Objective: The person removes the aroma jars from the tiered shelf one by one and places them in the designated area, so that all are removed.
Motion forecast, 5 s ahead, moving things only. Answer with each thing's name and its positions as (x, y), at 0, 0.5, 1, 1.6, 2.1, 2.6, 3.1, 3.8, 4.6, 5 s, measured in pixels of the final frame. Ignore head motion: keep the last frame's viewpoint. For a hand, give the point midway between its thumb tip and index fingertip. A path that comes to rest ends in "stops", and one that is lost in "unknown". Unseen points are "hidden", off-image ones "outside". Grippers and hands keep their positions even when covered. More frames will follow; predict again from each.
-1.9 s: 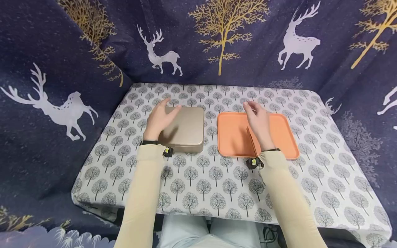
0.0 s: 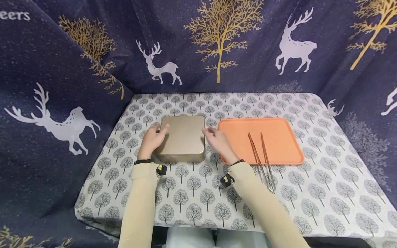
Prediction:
gold square tin lid: (181, 135) (181, 135) (181, 135) (182, 135) (182, 135) (181, 134) (180, 132) (176, 127) (151, 129) (135, 126)
left hand: (162, 124) (162, 132) (163, 132) (162, 131) (159, 127) (155, 126) (154, 131) (153, 128) (124, 123) (111, 112)
right hand: (205, 128) (201, 130) (200, 132) (200, 131) (199, 132) (201, 132) (202, 131) (200, 126) (175, 135) (157, 136)

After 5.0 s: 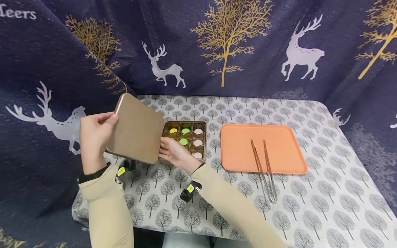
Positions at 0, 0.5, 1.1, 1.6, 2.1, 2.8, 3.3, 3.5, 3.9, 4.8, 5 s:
gold square tin lid: (136, 129) (139, 120) (136, 138) (132, 141) (131, 143) (138, 142) stops
left hand: (113, 113) (136, 126) (109, 135) (97, 153) (99, 152) (104, 154) (106, 156) (108, 152) (111, 145) (129, 149) (133, 147)
right hand: (158, 138) (134, 125) (148, 131) (147, 134) (144, 142) (138, 147) (137, 149) (131, 156) (144, 151) (208, 127) (219, 126)

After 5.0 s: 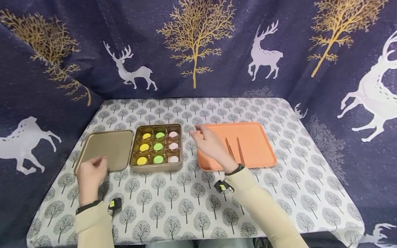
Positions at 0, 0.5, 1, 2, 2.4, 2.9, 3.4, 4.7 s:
metal tongs: (238, 160) (238, 160) (238, 165) (242, 156) (242, 147) (235, 144) (217, 139) (182, 133)
left hand: (101, 157) (101, 160) (104, 167) (105, 167) (105, 168) (105, 168) (105, 169) (124, 157)
right hand: (193, 127) (230, 131) (240, 153) (241, 157) (242, 146) (235, 146) (218, 142) (184, 138)

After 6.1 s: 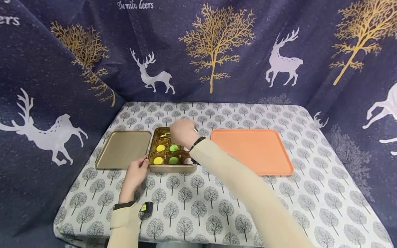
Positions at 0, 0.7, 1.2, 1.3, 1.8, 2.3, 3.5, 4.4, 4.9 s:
metal tongs: (171, 135) (166, 136) (178, 127) (178, 127) (178, 124) (165, 133) (177, 129) (211, 124) (224, 124)
yellow macaron: (163, 137) (163, 137) hidden hidden hidden (163, 137) (168, 131) (193, 125) (205, 125)
right hand: (177, 136) (171, 132) (166, 132) unknown

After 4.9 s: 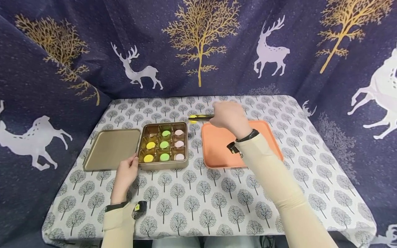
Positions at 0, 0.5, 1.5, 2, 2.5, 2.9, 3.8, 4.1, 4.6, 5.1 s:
metal tongs: (212, 118) (224, 124) (226, 128) (227, 128) (229, 123) (219, 122) (185, 131) (174, 132) (158, 142) (167, 132)
yellow macaron: (194, 119) (206, 125) (211, 129) stops
right hand: (219, 119) (230, 125) (232, 132) (233, 133) (234, 129) (221, 129) (189, 137) (178, 140) (166, 144) (153, 140)

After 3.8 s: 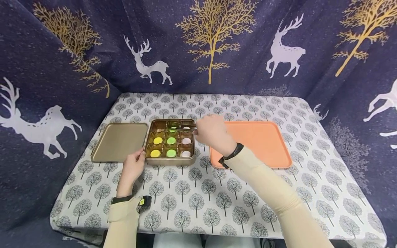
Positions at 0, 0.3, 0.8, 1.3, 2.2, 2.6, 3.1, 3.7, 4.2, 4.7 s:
metal tongs: (194, 128) (183, 129) (166, 138) (176, 129) (174, 125) (158, 140) (160, 134) (169, 128) (184, 124) (199, 124)
yellow macaron: (158, 141) (158, 141) (158, 141) hidden hidden (158, 142) (156, 137) (159, 131) (169, 127) (181, 125)
right hand: (198, 135) (187, 137) (174, 140) (161, 136) (158, 134) (162, 133) (165, 131) (176, 129) (189, 127) (208, 125)

